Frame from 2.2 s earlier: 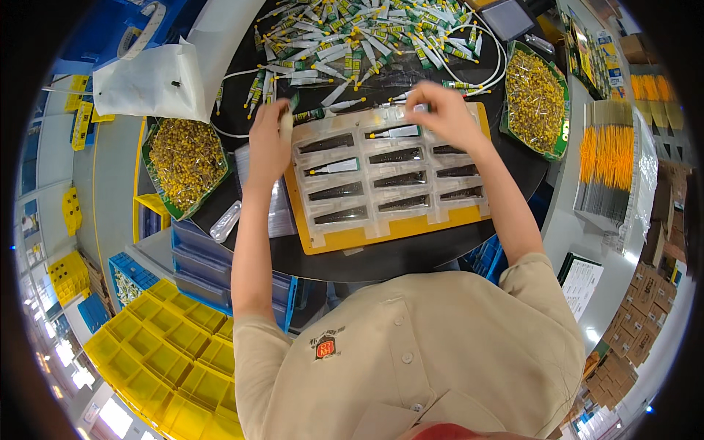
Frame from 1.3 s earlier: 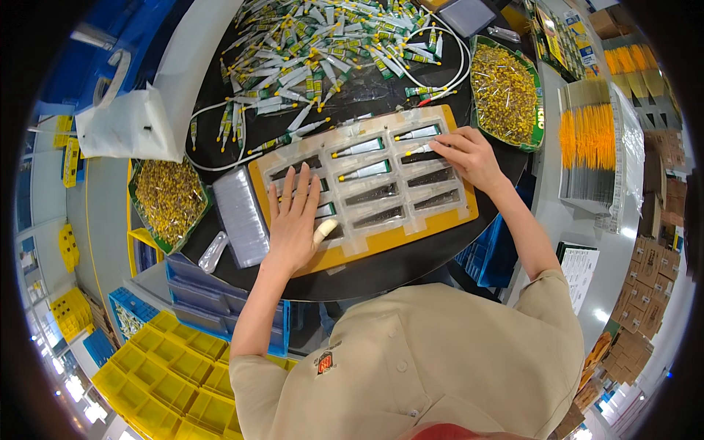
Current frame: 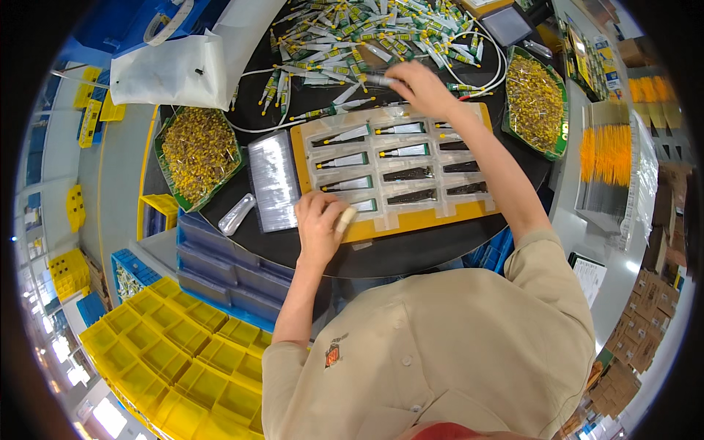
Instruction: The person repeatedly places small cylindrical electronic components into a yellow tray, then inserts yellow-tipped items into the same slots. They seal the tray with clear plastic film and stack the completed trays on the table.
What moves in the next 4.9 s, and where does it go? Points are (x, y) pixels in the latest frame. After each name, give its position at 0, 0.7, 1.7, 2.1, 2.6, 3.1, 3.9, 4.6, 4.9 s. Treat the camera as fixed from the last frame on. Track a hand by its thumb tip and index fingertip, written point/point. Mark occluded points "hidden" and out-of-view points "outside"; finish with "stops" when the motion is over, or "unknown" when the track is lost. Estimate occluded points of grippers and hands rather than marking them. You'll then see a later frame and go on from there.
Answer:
white and green glue tube: (380, 80) (406, 176) stops
white and green glue tube: hidden hidden (434, 74) (434, 74) (434, 74) (427, 64) (473, 189) stops
bunch of yellow-tipped nozzles: hidden hidden hidden hidden hidden hidden hidden (529, 101) (552, 113)
left hand: (348, 210)/(344, 204) (366, 145)/(361, 113) (406, 205)/(419, 194) (444, 144)/(448, 133) (493, 115)/(487, 109) (430, 72)/(420, 61) (468, 193)/(484, 181) (540, 120)/(546, 100) (550, 121)/(555, 110)
right hand: (395, 89)/(389, 80) (456, 151)/(454, 146) (482, 163)/(478, 158) (560, 133)/(563, 133) (548, 160)/(548, 157) (546, 111)/(544, 93) (549, 115)/(547, 107) (560, 117)/(559, 111) (558, 113)/(556, 108)

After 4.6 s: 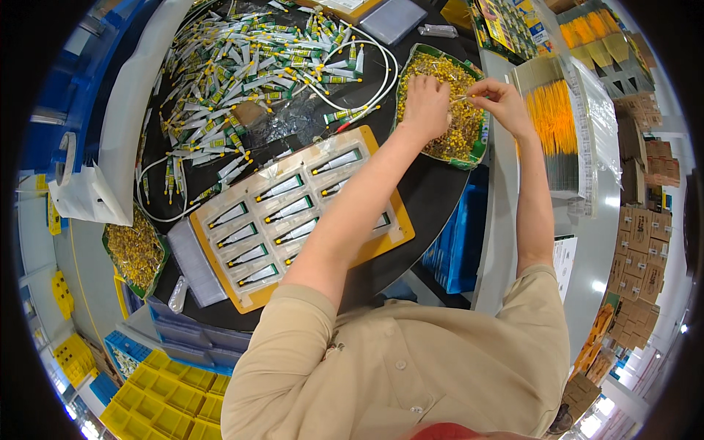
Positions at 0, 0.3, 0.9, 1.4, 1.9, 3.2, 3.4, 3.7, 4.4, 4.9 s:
bunch of yellow-tipped nozzles: (431, 93) (458, 100) (307, 228) (259, 221) (291, 194) (115, 247) hidden hidden hidden hidden
left hand: (449, 111)/(451, 86) (459, 111)/(462, 95) (289, 241)/(295, 231) (249, 240)/(251, 232) (281, 214)/(284, 204) (116, 238)/(111, 234) (153, 231)/(143, 221) (240, 217)/(236, 202) (232, 221)/(232, 216) (257, 278)/(254, 271)
right hand: (471, 101)/(468, 94) (466, 98)/(463, 93) (312, 227)/(308, 221) (300, 188)/(298, 184) (368, 156)/(366, 152) (247, 207)/(246, 203) (286, 211)/(287, 207) (318, 216)/(319, 211) (378, 198)/(376, 189) (335, 231)/(331, 223)

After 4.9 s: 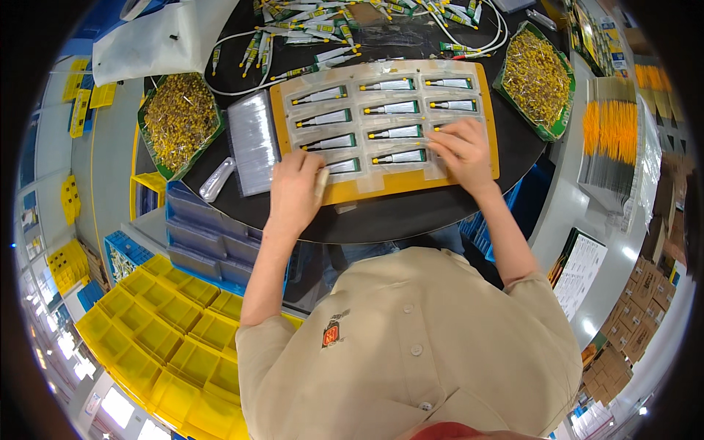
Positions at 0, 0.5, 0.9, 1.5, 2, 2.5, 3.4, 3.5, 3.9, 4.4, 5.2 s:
printed backing card: hidden hidden hidden hidden hidden hidden hidden (646, 151) (648, 145) (494, 178) (401, 150)
left hand: (326, 175)/(326, 166) (375, 180)/(381, 173) (377, 185)/(383, 175) (377, 177)/(385, 170) (399, 155)/(401, 146) (331, 100)/(329, 91) (230, 106)/(225, 102) (198, 107)/(193, 105) (167, 110)/(160, 106) (191, 111)/(177, 100) (371, 119)/(359, 85)
right hand: (430, 147)/(430, 137) (343, 117)/(343, 112) (333, 89)/(335, 86) (410, 147)/(414, 144) (414, 129)/(418, 124) (404, 111)/(410, 107) (608, 142)/(616, 146) (633, 158)/(643, 167) (635, 163)/(635, 155) (546, 209)/(545, 196) (563, 133)/(555, 128)

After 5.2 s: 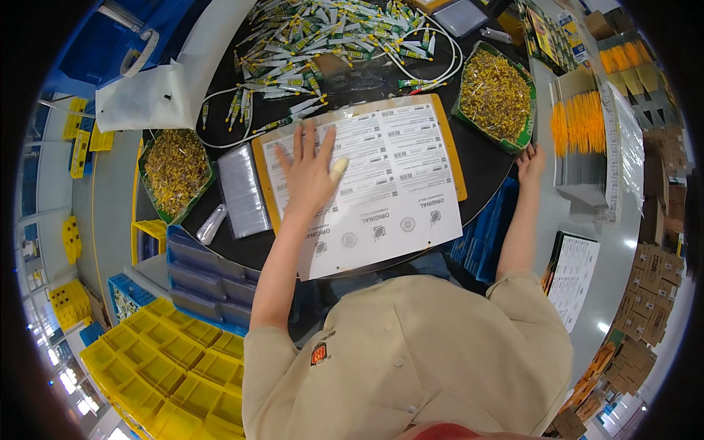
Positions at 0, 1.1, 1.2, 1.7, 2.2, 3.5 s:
printed backing card: (365, 185) (185, 180) (185, 180) hidden hidden hidden
printed card of packaged glue tubes: hidden (483, 84) (475, 102) (391, 179) (372, 187) (569, 286)
left hand: (344, 161)/(331, 131) (350, 303)/(358, 298) (348, 291)/(353, 284) (212, 242)/(223, 239) (306, 265)/(312, 264) (253, 236)/(248, 232)
right hand: (534, 142)/(526, 139) (476, 168)/(471, 165) (474, 139)/(477, 124) (406, 168)/(401, 144) (336, 180)/(355, 144) (582, 286)/(588, 277)

